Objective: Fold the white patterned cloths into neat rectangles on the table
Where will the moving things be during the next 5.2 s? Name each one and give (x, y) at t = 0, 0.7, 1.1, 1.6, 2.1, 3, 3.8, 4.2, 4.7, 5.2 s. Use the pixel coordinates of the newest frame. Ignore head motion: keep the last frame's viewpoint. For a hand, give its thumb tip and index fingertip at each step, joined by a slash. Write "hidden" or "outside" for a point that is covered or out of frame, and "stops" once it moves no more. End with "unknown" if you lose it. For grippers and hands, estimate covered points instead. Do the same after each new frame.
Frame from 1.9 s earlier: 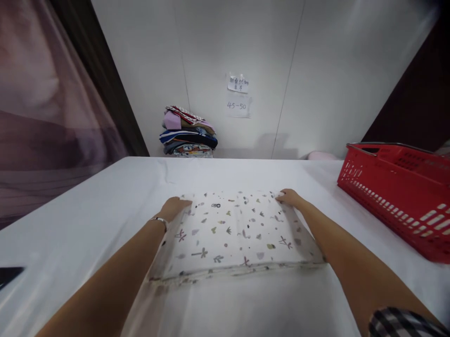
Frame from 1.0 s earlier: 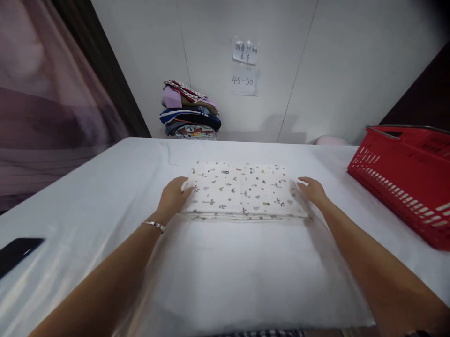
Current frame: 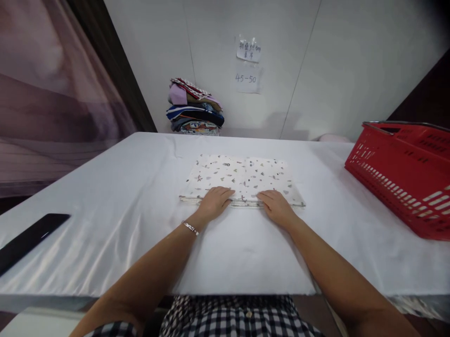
left hand: (230, 200)/(234, 193) (228, 199)/(234, 198) (232, 201)/(237, 200) (238, 203)/(240, 203) (238, 201)/(239, 204) (239, 204)/(239, 204) (237, 201)/(238, 204) (242, 203)/(244, 206) stops
right hand: (265, 202)/(255, 197) (264, 202)/(255, 200) (265, 202)/(257, 200) (262, 203)/(258, 206) stops

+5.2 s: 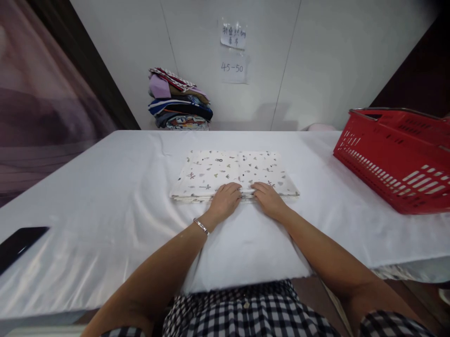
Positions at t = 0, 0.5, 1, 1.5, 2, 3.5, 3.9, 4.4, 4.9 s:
left hand: (240, 197)/(241, 198) (238, 197)/(243, 195) (238, 198)/(241, 198) (238, 200)/(241, 201) (237, 204)/(240, 206) stops
right hand: (255, 196)/(251, 198) (257, 197)/(252, 199) (256, 198)/(251, 200) (257, 199)/(253, 203) (257, 203)/(253, 208) (302, 199)/(298, 195) (296, 195)/(302, 202) (295, 194)/(299, 200) (295, 197)/(301, 201)

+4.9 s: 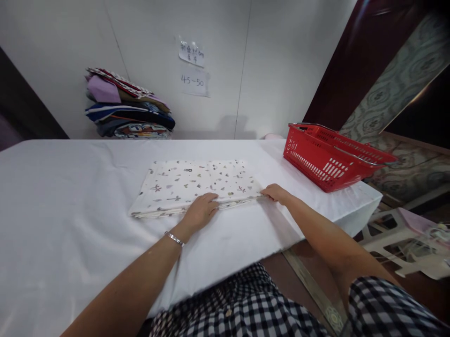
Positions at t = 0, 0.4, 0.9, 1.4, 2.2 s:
white patterned cloth: (200, 184) (202, 185) (212, 185) (214, 187) (218, 187)
left hand: (216, 208)/(217, 209) (217, 208)/(219, 209) (206, 214)/(209, 211) (139, 220)/(138, 226) (148, 217)/(144, 211)
right hand: (261, 193)/(266, 195) (262, 193)/(265, 195) (235, 209)/(232, 197) (195, 211)/(188, 206) (162, 204)/(158, 206)

